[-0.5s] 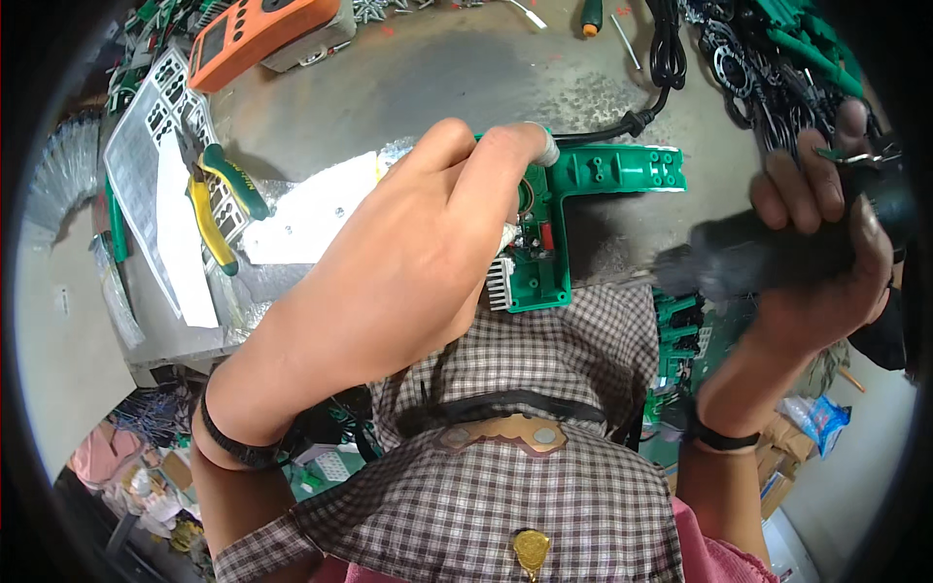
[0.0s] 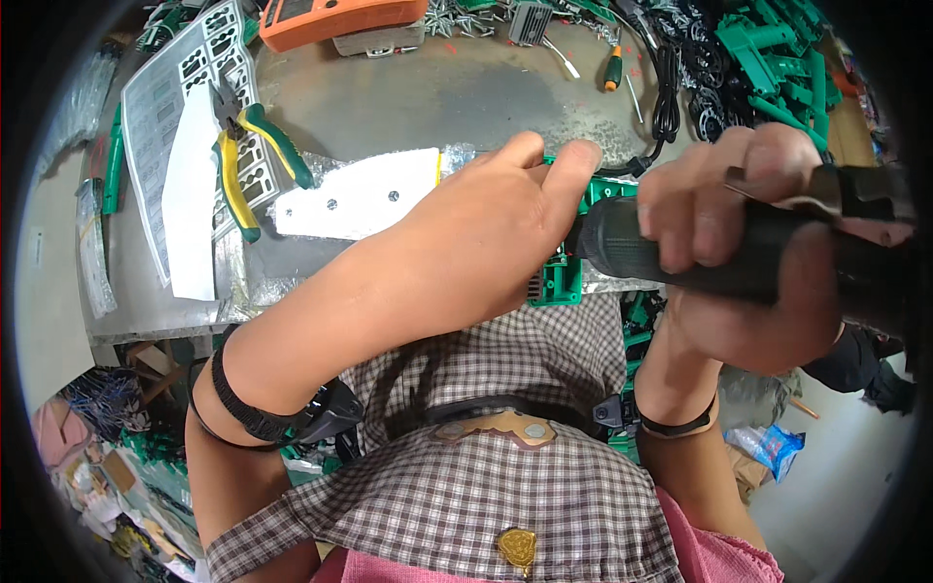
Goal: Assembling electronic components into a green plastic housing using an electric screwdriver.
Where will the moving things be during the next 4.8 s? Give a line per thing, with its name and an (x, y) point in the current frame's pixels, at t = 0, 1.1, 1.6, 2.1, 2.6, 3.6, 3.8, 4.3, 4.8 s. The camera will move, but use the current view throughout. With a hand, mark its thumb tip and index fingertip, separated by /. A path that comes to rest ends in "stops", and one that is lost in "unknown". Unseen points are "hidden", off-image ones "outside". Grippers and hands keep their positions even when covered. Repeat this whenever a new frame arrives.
black electric screwdriver: (744, 251) (711, 181) stops
green housing with electronics and metal blade: (560, 240) (510, 224) (529, 212) (503, 237) (505, 225) (487, 232) (496, 228) stops
bundled black power cord: (665, 117) (665, 117) (665, 117) (665, 117) (665, 117) (665, 117) (665, 117) (665, 117) (695, 128)
left hand: (512, 236)/(573, 157) (444, 261)/(444, 133) (580, 134)/(533, 114) (514, 224)/(521, 146) (479, 188)/(507, 136) (506, 345)/(514, 280) (463, 317)/(424, 215) (479, 261)/(479, 127) (506, 209)/(561, 171)
right hand: (826, 253)/(744, 172) (726, 222)/(744, 168) (685, 221)/(664, 178) (557, 269)/(529, 226) (536, 218)/(549, 201) (523, 214)/(528, 203) (516, 202)/(514, 189) (666, 228)/(662, 188) (665, 196)/(660, 172)

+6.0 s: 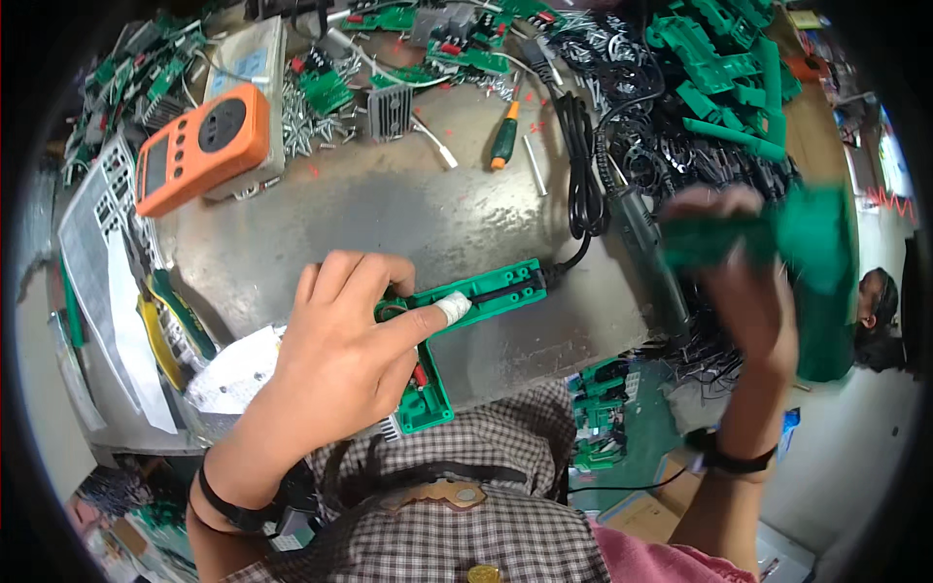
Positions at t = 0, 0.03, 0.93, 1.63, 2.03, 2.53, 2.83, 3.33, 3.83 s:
green housing with electronics and metal blade: (411, 350) (410, 352) (395, 368) (358, 305) (377, 346) stops
green plastic housing cover: (802, 255) (781, 279) (426, 349) (416, 345) stops
left hand: (389, 344)/(435, 314) (389, 344)/(436, 313) (384, 438)/(409, 355) (506, 359)/(502, 257) (388, 282)/(371, 191) (327, 188)/(343, 150) (305, 198)/(325, 163) (307, 188)/(329, 141) (297, 198)/(309, 151)
right hand: (705, 240)/(694, 215) (681, 265)/(672, 229) (479, 275)/(501, 284) (467, 242)/(492, 237) (453, 228)/(465, 210) (380, 170)/(375, 149) (434, 252)/(421, 233) (436, 303)/(419, 284) (413, 152)/(417, 133)

